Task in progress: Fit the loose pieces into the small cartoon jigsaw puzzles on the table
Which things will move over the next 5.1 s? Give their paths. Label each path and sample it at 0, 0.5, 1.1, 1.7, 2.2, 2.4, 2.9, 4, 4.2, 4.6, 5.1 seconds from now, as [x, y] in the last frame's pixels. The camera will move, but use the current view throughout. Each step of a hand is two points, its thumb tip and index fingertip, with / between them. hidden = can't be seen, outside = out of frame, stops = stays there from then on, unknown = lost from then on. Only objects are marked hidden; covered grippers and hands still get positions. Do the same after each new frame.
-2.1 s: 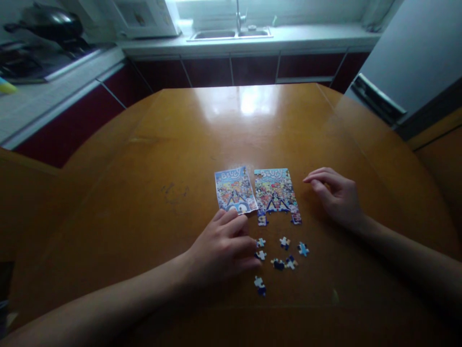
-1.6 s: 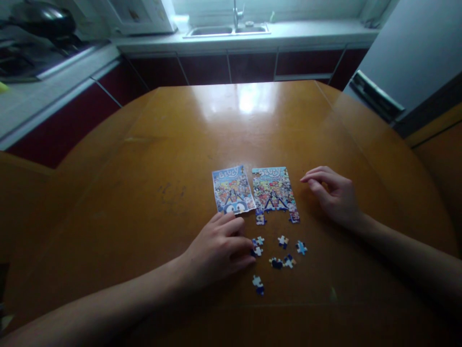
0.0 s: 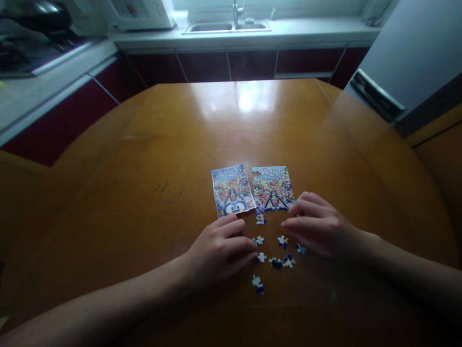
dark blue and white jigsaw piece: [258, 284] [258, 284] [258, 284] [258, 284] [258, 284] [258, 287] [259, 272] [265, 262] [266, 260] [273, 259] [280, 256]
left hand: [255, 252]/[256, 252] [254, 245]/[254, 247] [263, 289]/[249, 283] [251, 279]/[245, 272] [256, 289]/[261, 276] [257, 290]/[262, 280] [259, 277]/[257, 269] [265, 271]/[276, 258] [265, 267]/[276, 260] [262, 259]/[271, 259] [273, 264]/[284, 254]
right hand: [292, 234]/[285, 232] [279, 268]/[282, 266] [280, 269]/[281, 272] [286, 245]/[283, 247] [287, 242]/[285, 245] [287, 242]/[284, 245] [284, 252]/[280, 251] [283, 266]/[278, 272] [283, 264]/[276, 267] [279, 266]/[278, 267] [282, 265]/[286, 268]

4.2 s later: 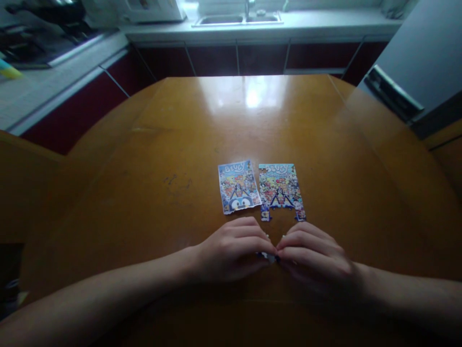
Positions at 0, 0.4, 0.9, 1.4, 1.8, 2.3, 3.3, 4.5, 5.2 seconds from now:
dark blue and white jigsaw piece: [271, 256] [278, 255] [286, 253] [282, 244] [276, 211] [271, 209] [271, 209] [271, 210] hidden
left hand: [270, 263]/[281, 256] [267, 254]/[276, 256] [277, 260]/[290, 252] [277, 251]/[275, 246] [259, 223]/[265, 217] [260, 225]/[267, 215] [260, 226]/[270, 214] [258, 229]/[265, 217] [267, 240]/[275, 220]
right hand: [287, 261]/[280, 264] [283, 263]/[283, 263] [286, 262]/[291, 265] [292, 255]/[290, 251] [286, 219]/[284, 219] [279, 217]/[275, 215] [281, 218]/[277, 216] [280, 221]/[276, 215] [283, 223]/[276, 214]

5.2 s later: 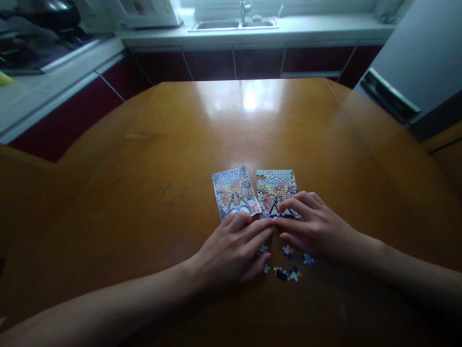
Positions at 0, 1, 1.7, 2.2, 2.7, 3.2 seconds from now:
left hand: [267, 253]/[275, 231] [284, 259]/[278, 224] [243, 213]/[247, 189] [227, 212]/[232, 191] [254, 260]/[254, 259] [257, 270]/[257, 268]
right hand: [283, 235]/[276, 224] [304, 200]/[295, 199] [319, 194]/[306, 197] [321, 189]/[310, 187] [320, 238]/[306, 233] [321, 245]/[309, 243]

